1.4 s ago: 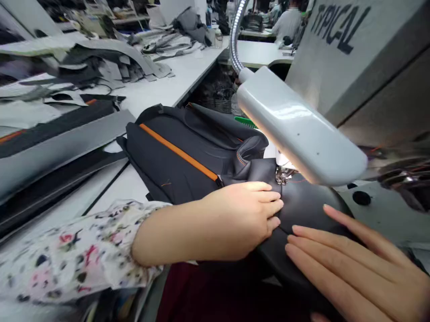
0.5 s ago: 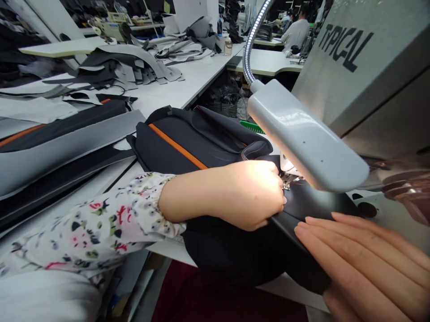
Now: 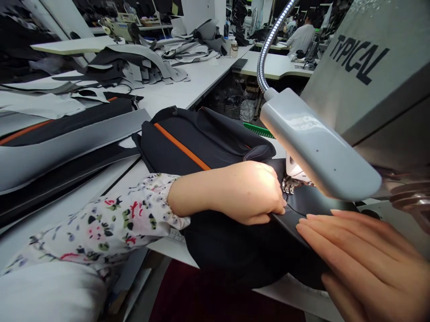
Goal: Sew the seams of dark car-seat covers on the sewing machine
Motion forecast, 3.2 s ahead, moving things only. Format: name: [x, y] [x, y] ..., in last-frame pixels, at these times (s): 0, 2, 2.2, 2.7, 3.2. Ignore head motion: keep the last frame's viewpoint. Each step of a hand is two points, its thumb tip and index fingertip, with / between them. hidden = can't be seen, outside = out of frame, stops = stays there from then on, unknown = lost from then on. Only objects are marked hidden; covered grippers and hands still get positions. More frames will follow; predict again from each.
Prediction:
black car-seat cover with orange stripe: [225, 161] [223, 247] [224, 244] [221, 247] [220, 248]
left hand: [270, 215]/[273, 219] [267, 208]/[287, 212] [272, 214]/[285, 216] [281, 219]/[282, 217] [282, 218]/[282, 214]
right hand: [329, 261]/[301, 239] [345, 281]/[326, 247] [310, 239]/[297, 230] [307, 235]/[290, 207] [310, 227]/[293, 202]

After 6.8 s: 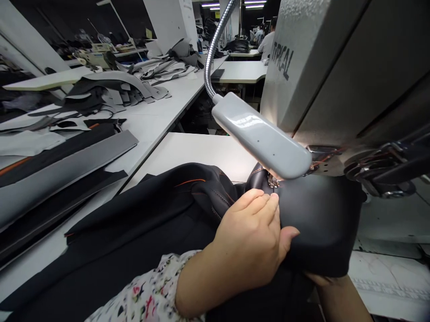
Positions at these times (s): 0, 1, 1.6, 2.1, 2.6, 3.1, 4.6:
left hand: [298, 231]/[284, 206] [286, 225]/[283, 204] [287, 230]/[283, 210] [297, 252]/[278, 209] [273, 224]/[278, 206] [273, 217]/[278, 214] [277, 218]/[283, 201]

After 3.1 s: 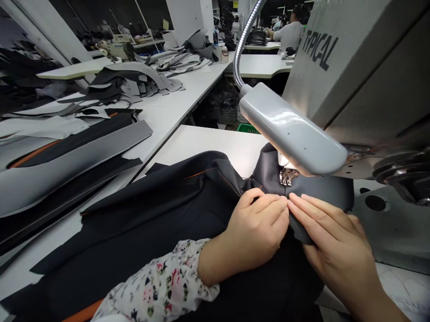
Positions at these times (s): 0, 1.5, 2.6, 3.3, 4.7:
black car-seat cover with orange stripe: [205, 219] [201, 215] [202, 216] [219, 217] [276, 223]
left hand: [284, 215]/[288, 212] [287, 216]/[295, 200] [293, 255]/[288, 208] [154, 210]/[174, 196] [262, 202]/[254, 191]
right hand: [310, 225]/[287, 205] [317, 199]/[294, 181] [311, 202]/[295, 184] [322, 265]/[312, 234] [332, 258]/[323, 251]

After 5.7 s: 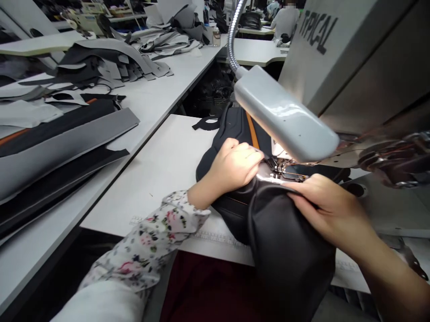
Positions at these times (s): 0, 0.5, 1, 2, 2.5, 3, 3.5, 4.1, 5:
black car-seat cover with orange stripe: [269, 201] [277, 201] [282, 202] [285, 203] [285, 204] [285, 203] [282, 204] [285, 204] [286, 207]
left hand: [258, 159]/[259, 158] [262, 209]/[274, 197] [272, 208]/[271, 177] [269, 206]/[283, 194] [271, 204]/[280, 197] [270, 205]/[280, 197] [271, 205]/[278, 196] [272, 199]/[277, 196] [272, 198]/[279, 196]
right hand: [293, 193]/[280, 188] [307, 186]/[306, 182] [303, 179]/[301, 171] [302, 204]/[295, 203] [299, 212]/[299, 210] [305, 206]/[303, 211] [305, 204]/[306, 216] [315, 191]/[292, 182] [312, 188]/[291, 181]

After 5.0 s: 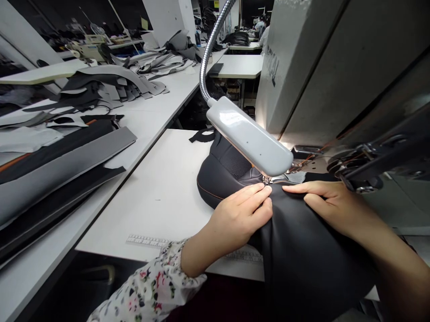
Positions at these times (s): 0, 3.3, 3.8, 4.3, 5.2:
black car-seat cover with orange stripe: [279, 215] [288, 217] [288, 218] [284, 218] [278, 212]
left hand: [263, 208]/[270, 205] [265, 213]/[274, 214] [266, 212]/[274, 215] [263, 212]/[273, 214] [257, 203]/[269, 201]

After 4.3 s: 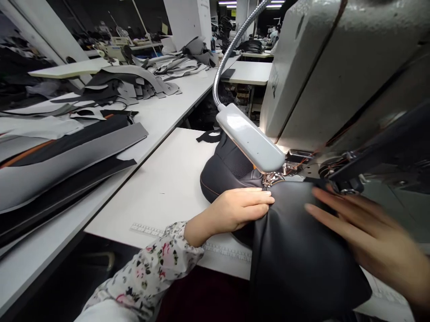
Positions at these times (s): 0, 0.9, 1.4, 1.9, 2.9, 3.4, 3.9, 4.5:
black car-seat cover with orange stripe: [279, 219] [274, 213] [272, 213] [273, 214] [254, 204] [253, 205] [257, 207] [265, 211]
blue-handled thread snips: hidden hidden hidden hidden hidden [302, 190] [309, 201] [318, 216]
left hand: [259, 211]/[269, 214] [255, 203]/[266, 202] [257, 196]/[268, 200] [254, 199]/[273, 204] [306, 224]/[301, 198] [301, 214]/[297, 206] unknown

